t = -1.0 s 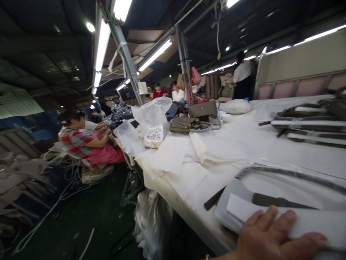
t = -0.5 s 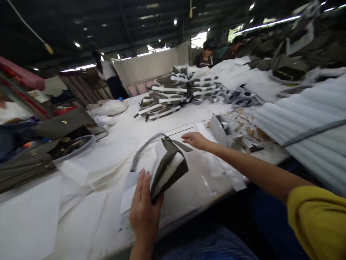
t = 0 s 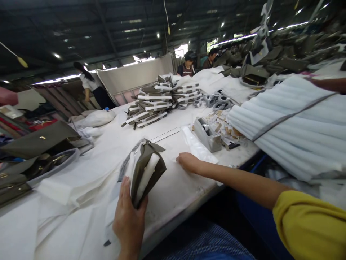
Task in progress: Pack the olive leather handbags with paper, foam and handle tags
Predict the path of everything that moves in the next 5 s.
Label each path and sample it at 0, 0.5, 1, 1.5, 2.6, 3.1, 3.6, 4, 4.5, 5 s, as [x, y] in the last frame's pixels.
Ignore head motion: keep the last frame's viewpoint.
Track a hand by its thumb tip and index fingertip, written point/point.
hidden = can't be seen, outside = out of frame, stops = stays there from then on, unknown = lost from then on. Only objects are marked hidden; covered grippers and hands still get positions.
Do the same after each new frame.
olive handbag wrapped in paper and foam: [142, 173] [141, 173] [150, 186] [156, 185] [152, 190] [151, 187] stops
strip of clear tape: [178, 160] [175, 179] hidden hidden [166, 156] [166, 157] [166, 174] [167, 175] [168, 173] [172, 170]
left hand: [142, 190]/[124, 177] [142, 189]/[123, 177] [152, 197]/[154, 178] [166, 198]/[168, 185] [162, 202]/[168, 187] [157, 198]/[166, 184] [155, 196]/[165, 181] [163, 202]/[167, 179] [172, 191]/[171, 179] [172, 192]/[172, 180]
right hand: [179, 164]/[179, 165] [165, 183]/[160, 170] [188, 179]/[182, 180] unknown

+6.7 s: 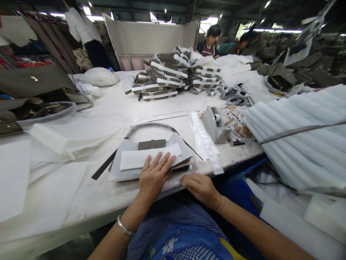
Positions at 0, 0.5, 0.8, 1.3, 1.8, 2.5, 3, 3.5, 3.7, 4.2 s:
strip of clear tape: [180, 176] [181, 177] [180, 178] [178, 168] [175, 157] [174, 154] [173, 155] [175, 153] stops
right hand: [186, 185]/[181, 184] [186, 182]/[181, 182] [185, 185]/[180, 187] [186, 175]/[178, 176] [176, 159]/[179, 161] [175, 159]/[177, 157] [179, 155]/[178, 154] [222, 117]/[221, 121] [218, 114]/[216, 116] [238, 121]/[236, 128]

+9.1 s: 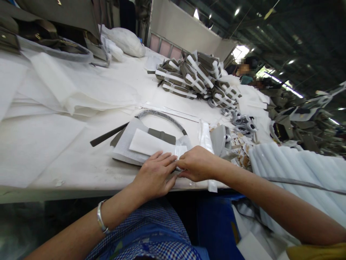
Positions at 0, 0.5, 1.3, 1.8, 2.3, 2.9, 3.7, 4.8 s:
olive handbag wrapped in paper and foam: [155, 146] [154, 146] [155, 146] [155, 147] [159, 149] [161, 150] [167, 141] [163, 136]
strip of clear tape: [180, 156] [179, 156] [179, 156] [181, 159] [184, 154] [184, 154] [188, 143] [185, 131]
left hand: [178, 175]/[181, 162] [181, 175]/[181, 161] [175, 170]/[180, 162] [176, 169]/[181, 161] [177, 168]/[180, 160] [175, 170]/[185, 164] [145, 156]/[157, 146] [144, 153]/[152, 140]
right hand: [180, 175]/[181, 168] [180, 172]/[183, 167] [185, 163]/[185, 163] [177, 162]/[180, 153] [183, 137]/[182, 131] [187, 139]/[181, 135] [176, 170]/[175, 164] [213, 157]/[209, 156]

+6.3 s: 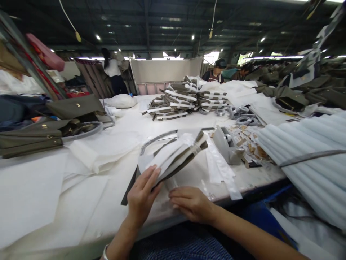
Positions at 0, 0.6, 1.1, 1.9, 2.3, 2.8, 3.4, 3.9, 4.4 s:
olive handbag wrapped in paper and foam: [171, 158] [175, 171] [177, 169] [180, 169] stops
strip of clear tape: [172, 186] [164, 153] [154, 150] [166, 174] [167, 171] [165, 172] [177, 190] [179, 200] [176, 200]
left hand: [158, 181]/[159, 170] [168, 192]/[175, 183] [168, 191]/[175, 183] [165, 193]/[167, 178] [168, 193]/[173, 180] [169, 194]/[174, 181] stops
right hand: [175, 206]/[169, 201] [162, 154]/[164, 147] [156, 148]/[156, 147] [176, 181]/[168, 183] [166, 160]/[164, 159] [164, 168]/[161, 170] [182, 200]/[179, 198] [184, 209]/[182, 209] [183, 221]/[176, 204]

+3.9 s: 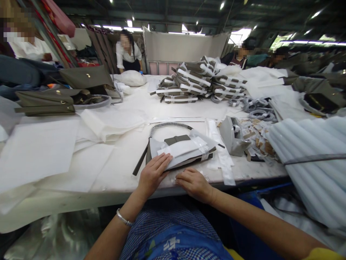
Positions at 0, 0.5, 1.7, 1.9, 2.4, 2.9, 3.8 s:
strip of clear tape: [175, 176] [172, 175] [173, 165] [175, 169] [174, 168] [173, 175] [172, 162]
right hand: [178, 184]/[176, 183] [176, 193]/[172, 179] [180, 171]/[175, 172] [182, 172]/[175, 172] [181, 177]/[177, 178] [180, 179]/[174, 180] [178, 166]/[173, 166]

